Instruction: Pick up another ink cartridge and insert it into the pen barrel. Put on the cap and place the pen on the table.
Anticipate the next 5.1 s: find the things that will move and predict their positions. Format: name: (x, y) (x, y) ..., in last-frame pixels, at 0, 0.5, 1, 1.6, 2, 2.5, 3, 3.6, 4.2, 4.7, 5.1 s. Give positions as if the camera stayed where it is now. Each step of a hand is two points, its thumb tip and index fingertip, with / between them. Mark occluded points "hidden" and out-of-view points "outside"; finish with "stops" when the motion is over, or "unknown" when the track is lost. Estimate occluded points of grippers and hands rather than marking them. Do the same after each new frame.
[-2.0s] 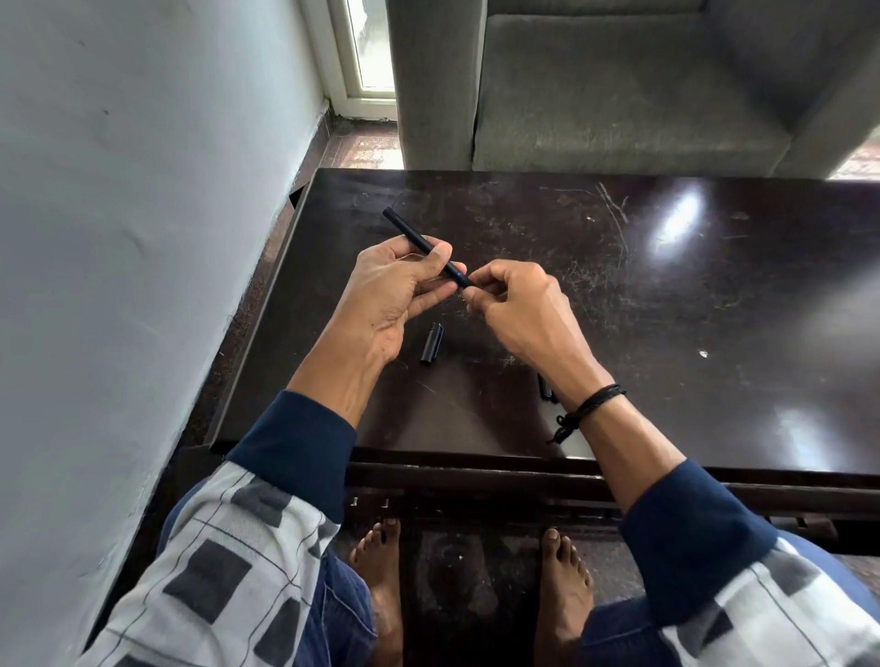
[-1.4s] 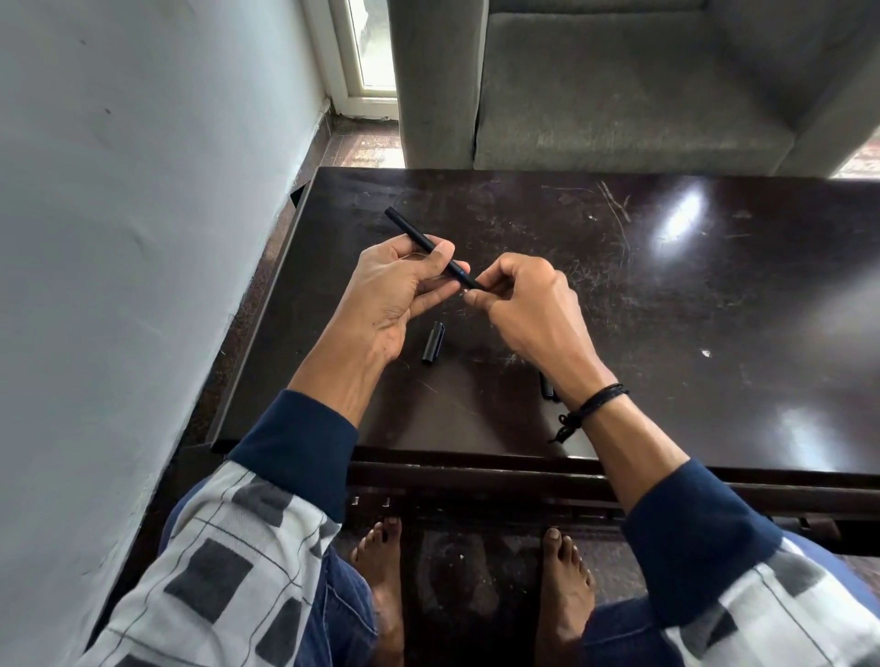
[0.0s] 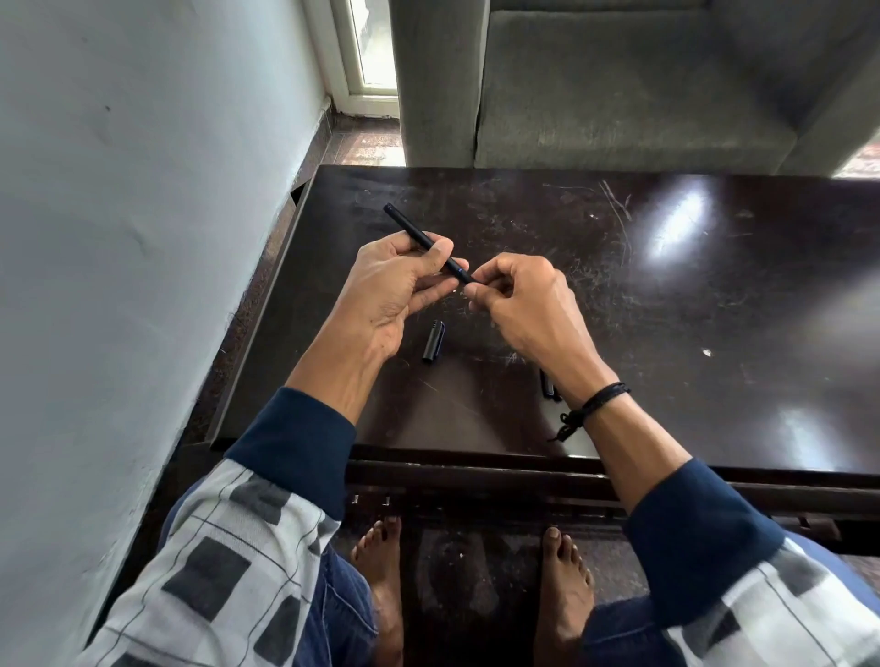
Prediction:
black pen: (433, 248) (430, 250) (380, 233) (381, 235) (404, 243) (426, 255) (429, 259) (435, 267) (446, 268) (448, 242) (453, 231)
black pen cap: (433, 342) (433, 342) (433, 342) (472, 300) (470, 294) (468, 290) (473, 291) (478, 295) (492, 287) (490, 245) (490, 231)
left hand: (446, 249)/(448, 247) (443, 249)/(448, 250) (391, 224)/(392, 226) (393, 227)/(394, 228) (416, 237)/(418, 237) (436, 250)/(438, 249) (437, 255)/(440, 255) (441, 263)/(444, 264) (433, 253)/(432, 253) (394, 236)/(408, 223) (403, 227)/(416, 223)
right hand: (467, 284)/(471, 285) (463, 295)/(468, 299) (449, 340)/(425, 320) (478, 310)/(474, 299) (475, 303)/(473, 293) (467, 295)/(468, 285) (470, 305)/(469, 284) (479, 309)/(472, 290) (494, 291)/(480, 282) (499, 247)/(499, 246) (512, 234)/(502, 229)

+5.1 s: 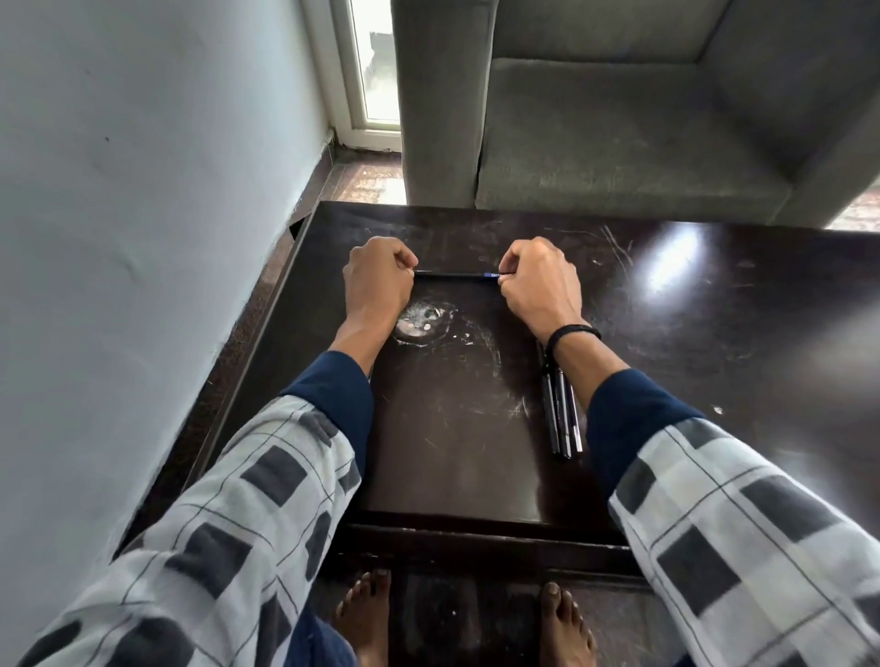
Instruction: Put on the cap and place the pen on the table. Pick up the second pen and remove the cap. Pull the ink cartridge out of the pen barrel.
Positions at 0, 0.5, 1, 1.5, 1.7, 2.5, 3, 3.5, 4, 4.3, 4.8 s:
black pen with white lettering: (549, 406) (549, 406) (549, 387) (518, 386) (497, 380) (493, 352) (499, 356) (520, 384) (517, 379) (508, 369) (501, 380)
black pen cap with blue clip: hidden (540, 351) (541, 350) (506, 352) (477, 352) (457, 329) (453, 324) (433, 336) hidden hidden hidden
black and blue pen tip section: hidden hidden hidden hidden hidden hidden hidden (508, 323) (525, 318) (540, 313) (532, 321)
left hand: (403, 269)/(416, 264) (414, 267)/(413, 252) (455, 348)/(454, 335) (454, 327)/(454, 316) (464, 329)/(457, 320) (477, 338)/(470, 338) (468, 330)/(464, 332) (452, 343)/(425, 334) (471, 342)/(442, 345) (521, 355)/(503, 365) (522, 370)/(509, 361)
right hand: (514, 279)/(504, 274) (534, 292)/(528, 287) (552, 381)/(562, 383) (517, 385)/(524, 369) (498, 389)/(500, 363) (491, 350)/(495, 352) (478, 347)/(500, 384) (497, 340)/(489, 360) (510, 334)/(501, 354) (513, 324)/(520, 340) (516, 326)/(515, 344)

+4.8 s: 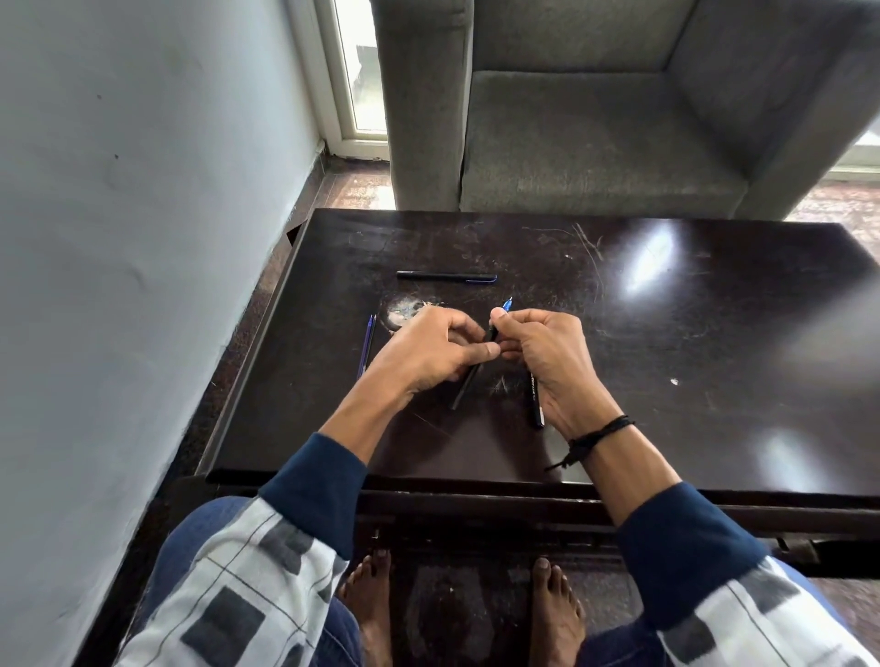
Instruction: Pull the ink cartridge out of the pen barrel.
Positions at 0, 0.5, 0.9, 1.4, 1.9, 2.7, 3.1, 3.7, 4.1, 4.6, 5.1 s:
black pen with white lettering: (480, 358) (463, 361) (456, 335) (446, 330) (450, 304) (432, 301) stops
black and blue pen tip section: (506, 307) (499, 318) (498, 320) (485, 330) (491, 322) (471, 325) (470, 325) stops
left hand: (499, 349)/(487, 342) (473, 350)/(483, 362) (457, 328)/(477, 331) (455, 325)/(479, 325) (458, 306)/(441, 283) (456, 307)/(456, 303) (454, 306)/(455, 303) stops
right hand: (492, 311)/(492, 327) (486, 312)/(486, 330) (492, 316)/(483, 321) (485, 323)/(486, 328) (490, 307)/(490, 324) (477, 322)/(480, 335) (478, 319)/(476, 331) (473, 326)/(478, 334) (476, 321)/(477, 333) (471, 327)/(477, 331) (469, 327)/(476, 331)

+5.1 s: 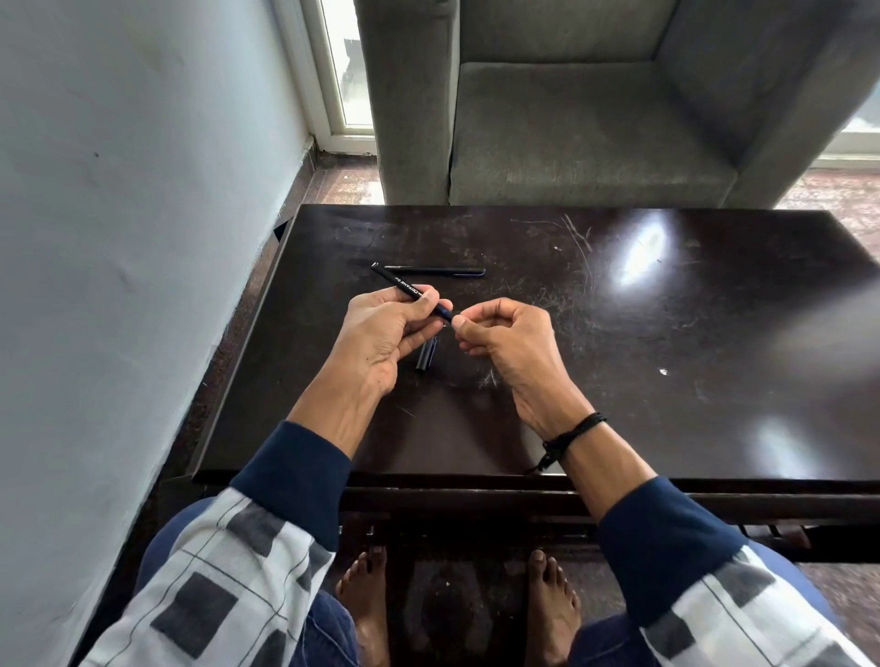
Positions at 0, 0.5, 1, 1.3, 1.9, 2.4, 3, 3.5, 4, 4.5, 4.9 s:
right hand: (456, 320)/(463, 324) (454, 310)/(461, 319) (460, 300)/(462, 317) (454, 321)/(463, 320) (464, 299)/(464, 317) (465, 298)/(463, 320) (456, 316)/(466, 320) stops

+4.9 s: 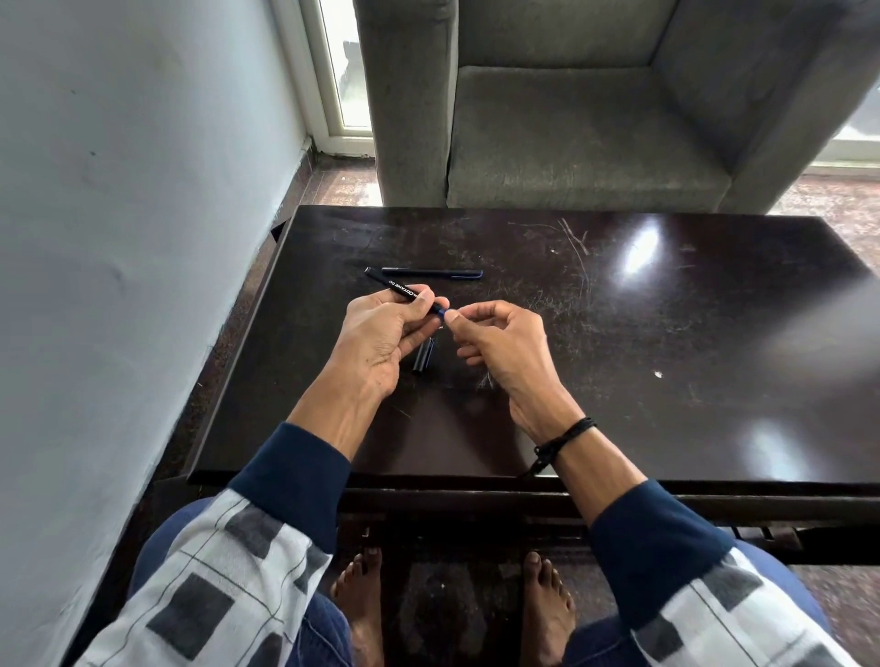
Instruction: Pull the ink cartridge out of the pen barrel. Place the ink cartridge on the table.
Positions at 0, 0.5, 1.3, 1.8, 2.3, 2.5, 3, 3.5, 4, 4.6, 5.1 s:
black pen with white lettering: (407, 293) (368, 275) (351, 273) (403, 293) (389, 285) (397, 289) (371, 272) (365, 270) (327, 258) (274, 263) (288, 268)
black and blue pen tip section: (444, 315) (455, 315) (462, 357) (470, 360) stops
blue ink cartridge: hidden (426, 298) (413, 286) (456, 305) (479, 287) (503, 282) (550, 301) (539, 363) stops
left hand: (429, 299)/(435, 293) (395, 280)/(396, 272) (383, 274)/(379, 271) (431, 293)/(429, 290) (417, 286)/(415, 283) (427, 290)/(424, 289) (401, 277)/(400, 270) (396, 274)/(394, 269) (356, 256)/(351, 254) (305, 256)/(304, 256) (317, 261)/(312, 257)
right hand: (448, 314)/(459, 319) (461, 317)/(466, 324) (469, 365)/(469, 356) (451, 313)/(451, 302) (479, 294)/(472, 282) (486, 289)/(480, 282) (541, 293)/(548, 303) (533, 349)/(552, 349) (526, 327)/(541, 330) (360, 372)/(343, 352) (343, 383)/(321, 380)

